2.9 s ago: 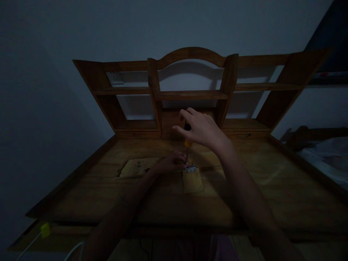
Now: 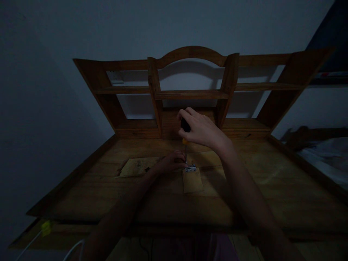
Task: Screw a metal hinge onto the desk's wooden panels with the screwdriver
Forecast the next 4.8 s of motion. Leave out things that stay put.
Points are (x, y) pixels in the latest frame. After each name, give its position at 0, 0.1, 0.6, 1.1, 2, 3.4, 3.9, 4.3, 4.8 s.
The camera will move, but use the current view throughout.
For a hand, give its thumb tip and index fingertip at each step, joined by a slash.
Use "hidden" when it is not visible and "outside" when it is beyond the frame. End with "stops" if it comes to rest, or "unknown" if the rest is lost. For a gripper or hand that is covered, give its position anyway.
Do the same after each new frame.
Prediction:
yellow and black screwdriver: (185, 138) (186, 138) (186, 138) (185, 138) (192, 131) (213, 122) (208, 134) (202, 137) (198, 139)
small silver screw: (186, 163) (186, 163) (186, 163) (186, 163) hidden hidden hidden (109, 156) (109, 156)
right hand: (182, 128)/(180, 120) (182, 127)/(180, 120) (183, 127)/(180, 121) (183, 129)/(180, 121) (191, 119)/(187, 113) (213, 106)/(213, 104) (203, 117)/(210, 119) (198, 122)/(201, 123) (193, 125)/(195, 125)

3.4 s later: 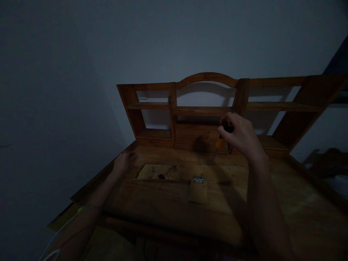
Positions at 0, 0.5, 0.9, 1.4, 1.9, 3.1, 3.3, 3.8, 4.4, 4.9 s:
yellow and black screwdriver: (222, 141) (217, 150) (211, 152) (207, 153) stops
right hand: (222, 127)/(222, 125) (213, 135)/(219, 137) (208, 139)/(211, 140) (203, 141)/(206, 141) (193, 139)/(202, 139) (201, 145)/(202, 141) stops

